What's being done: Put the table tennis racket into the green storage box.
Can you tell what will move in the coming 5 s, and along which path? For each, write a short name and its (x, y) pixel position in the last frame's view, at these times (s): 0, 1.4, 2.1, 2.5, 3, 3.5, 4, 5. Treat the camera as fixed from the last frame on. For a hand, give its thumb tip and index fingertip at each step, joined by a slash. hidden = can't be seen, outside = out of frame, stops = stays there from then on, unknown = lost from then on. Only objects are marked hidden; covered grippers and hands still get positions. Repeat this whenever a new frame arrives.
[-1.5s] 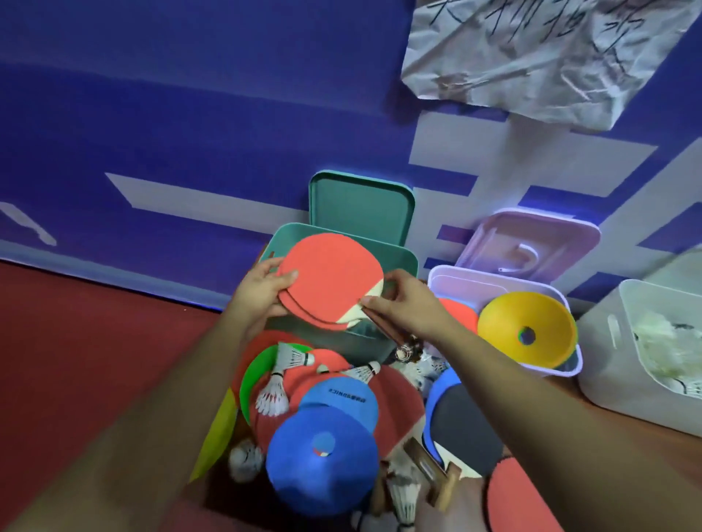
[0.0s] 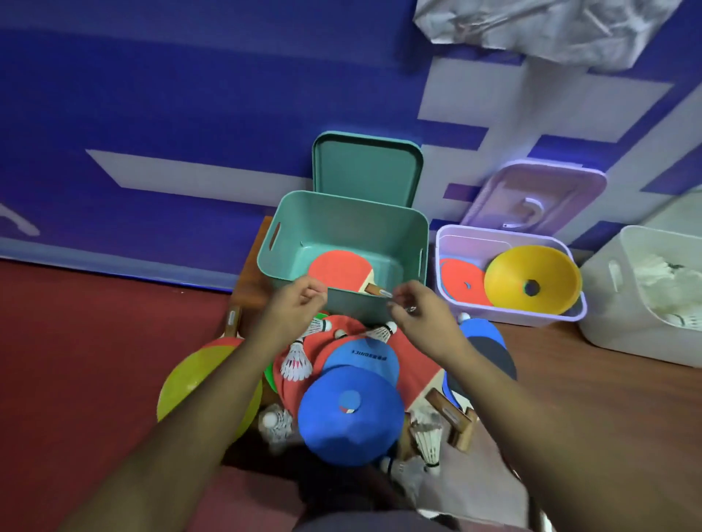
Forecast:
blue disc cone: (351, 415) (294, 359) (223, 374) (239, 347) (242, 337) (259, 337) (353, 283) (450, 261)
yellow-green disc cone: (197, 386) (205, 406) (133, 362) (182, 418) (207, 395) (226, 398) (318, 343) (471, 300)
flat blue and red marker discs: (363, 359) (363, 359) (363, 359) (363, 359) (358, 372) (358, 369) (465, 329) (483, 289)
left hand: (328, 300)/(329, 297) (170, 420)/(152, 422) (147, 384)/(148, 377) (170, 338)/(197, 325) (196, 322)/(223, 320) (215, 322)/(239, 318) (305, 266)/(325, 261) (432, 249)/(440, 248)
right hand: (389, 305)/(394, 300) (334, 369)/(336, 381) (256, 373)/(253, 381) (269, 362)/(271, 350) (343, 372)/(381, 356) (364, 359)/(368, 350) (490, 324)/(492, 326) (522, 257)/(523, 263)

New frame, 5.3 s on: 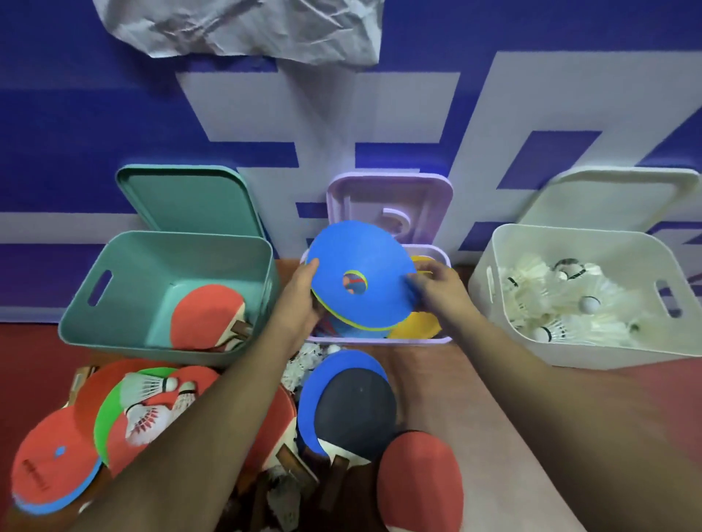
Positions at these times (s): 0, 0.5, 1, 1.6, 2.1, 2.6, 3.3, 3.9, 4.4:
blue disc cone: (362, 275) (406, 300) (385, 298) stops
flat blue and red marker discs: (351, 310) (335, 308) stops
black and red table tennis racket: (355, 415) (355, 415) (355, 415) (367, 404) (393, 398) (358, 410) (332, 417) (251, 456) (135, 385)
red table tennis racket: (420, 485) (420, 485) (420, 485) (420, 485) (420, 485) (420, 485) (445, 456) (295, 414) (170, 346)
left hand: (319, 262)/(334, 258) (373, 306)/(368, 293) (341, 350)/(349, 345) (341, 389)/(336, 392) (354, 382)/(349, 381) (340, 411)/(341, 389) (314, 410)/(316, 405) (224, 435)/(252, 415) (131, 362)/(144, 343)
right hand: (408, 277)/(406, 274) (453, 304)/(448, 295) (407, 382)/(410, 375) (395, 413)/(395, 413) (394, 451)/(400, 419) (407, 495)/(421, 472) (474, 466)/(477, 451) (337, 400)/(342, 399) (198, 345)/(225, 325)

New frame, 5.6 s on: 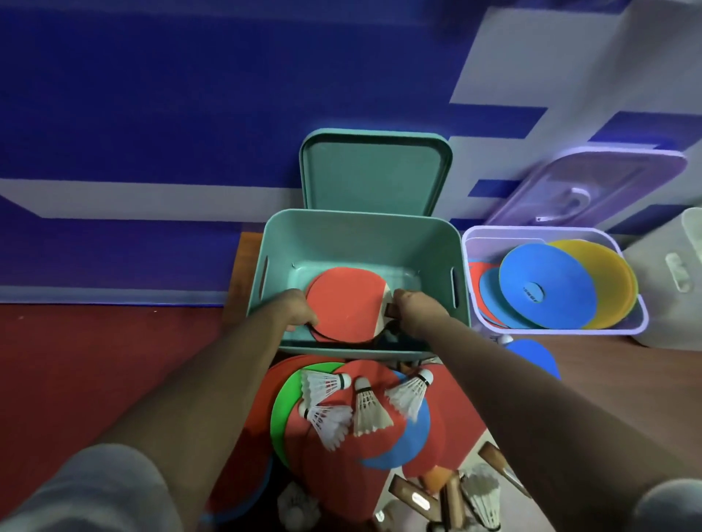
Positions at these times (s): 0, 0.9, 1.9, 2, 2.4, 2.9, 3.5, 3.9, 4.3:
pink-tinted shuttlecock: (328, 423) (334, 426) (349, 423) (343, 424) (328, 440) (353, 468) (232, 521) (206, 479) (211, 440)
cream feather shuttlecock: (369, 408) (368, 408) (368, 409) (356, 403) (340, 417) (358, 439) (236, 469) (224, 437) (232, 409)
white feather shuttlecock: (409, 395) (409, 395) (407, 407) (407, 408) (401, 407) (380, 427) (240, 456) (228, 423) (239, 396)
white plastic shuttlecock: (324, 385) (324, 385) (324, 385) (324, 385) (324, 385) (324, 385) (324, 385) (321, 410) (263, 382)
left hand: (320, 321)/(306, 317) (313, 458)/(322, 412) (368, 456)/(358, 411) (363, 456)/(351, 413) (346, 471)/(338, 434) (376, 505)/(362, 460) outside/(243, 518) (222, 526)/(210, 474) (214, 487)/(210, 442)
right hand: (397, 322)/(399, 303) (389, 438)/(386, 411) (396, 401)/(384, 406) (415, 401)/(403, 378) (420, 426)/(401, 407) (399, 478)/(399, 439) (361, 475)/(356, 417) (330, 433)/(318, 416) (256, 423)/(258, 444)

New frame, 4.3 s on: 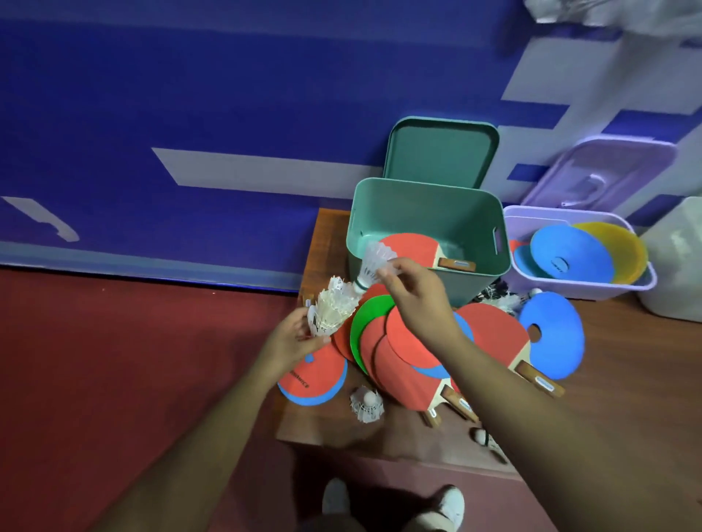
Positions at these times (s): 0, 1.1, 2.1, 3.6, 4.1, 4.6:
pink-tinted shuttlecock: (320, 321) (309, 332) (509, 320) outside outside outside
cream feather shuttlecock: (330, 309) (322, 321) (536, 315) outside outside outside
white feather shuttlecock: (340, 295) (333, 311) (561, 309) outside outside outside
white plastic shuttlecock: (374, 263) (349, 290) (535, 283) outside outside hidden
worn white shuttlecock: (367, 404) (365, 402) (646, 294) outside outside hidden
left hand: (328, 345)/(325, 316) (316, 351)/(315, 327) (520, 354)/(523, 323) outside outside outside
right hand: (382, 270)/(382, 283) (372, 402)/(368, 384) (672, 334)/(691, 283) outside outside outside

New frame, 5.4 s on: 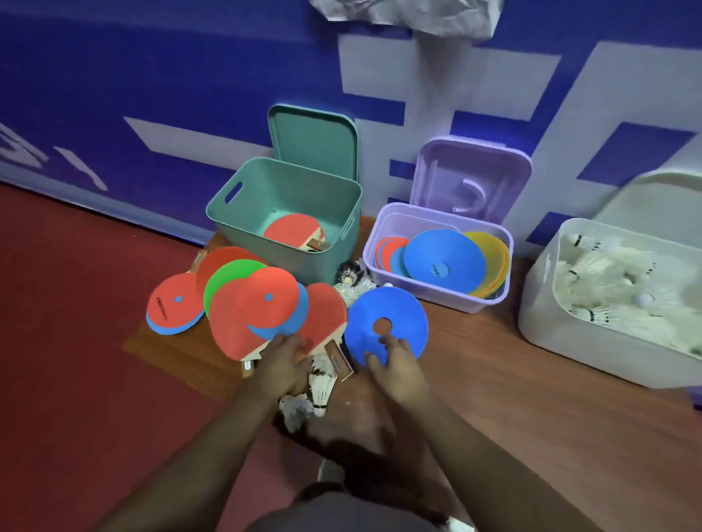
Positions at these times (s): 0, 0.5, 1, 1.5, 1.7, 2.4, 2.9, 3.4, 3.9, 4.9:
red table tennis racket: (324, 315) (326, 314) (361, 284) (318, 291) (297, 294) (272, 223) (287, 221) (293, 228) stops
green and red disc cones: (228, 276) (228, 276) (228, 276) (228, 276) (228, 276) (228, 276) (228, 276) (228, 276) (228, 276) (214, 284)
left hand: (308, 364)/(304, 350) (313, 348)/(312, 333) (329, 298)/(338, 298) (288, 296)/(291, 284) (250, 298)/(246, 295) (206, 273)/(210, 269) (219, 263)/(223, 260) (221, 257)/(226, 261) (210, 258)/(217, 262) (183, 293)/(195, 280)
right hand: (368, 355)/(379, 340) (334, 352)/(336, 360) (384, 332)/(376, 340) (324, 318)/(327, 323) (305, 322)/(304, 315) (271, 240)/(276, 235) (291, 207)/(304, 200) (251, 230)/(251, 229) (273, 294)/(302, 293) (236, 358)/(252, 316)

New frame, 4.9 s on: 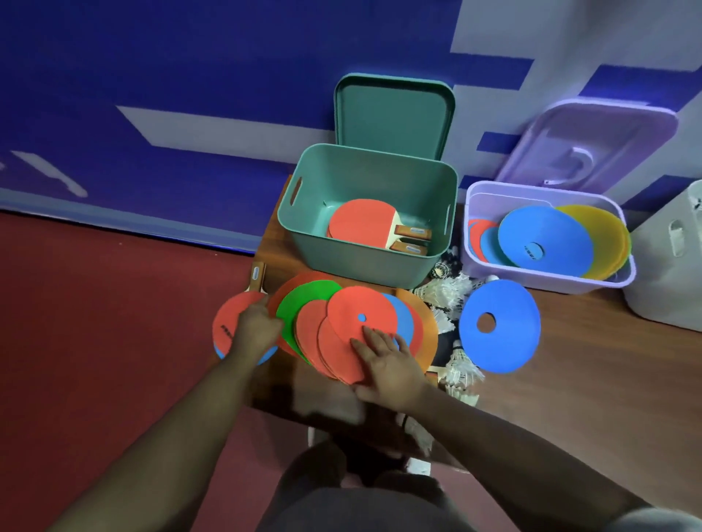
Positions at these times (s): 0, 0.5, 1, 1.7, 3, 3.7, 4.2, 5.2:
green and red disc cones: (302, 305) (269, 310) (259, 304) (198, 301) (412, 306) (449, 277) (476, 255) (534, 255)
blue disc cone: (499, 326) (499, 326) (499, 326) (499, 326) (498, 322) (500, 319) (549, 268) (548, 240)
left hand: (280, 324)/(282, 305) (226, 318)/(239, 289) (215, 305)/(227, 294) (130, 303)/(130, 294) (391, 294)/(405, 292) (461, 294)/(460, 288) (494, 254)/(502, 240) (483, 260)/(487, 253)
right hand: (356, 389)/(355, 336) (351, 379)/(357, 340) (312, 381)/(314, 335) (287, 363)/(301, 330) (507, 356)/(510, 360) (538, 350)/(534, 347) (588, 305)/(604, 284) (542, 296)/(539, 288)

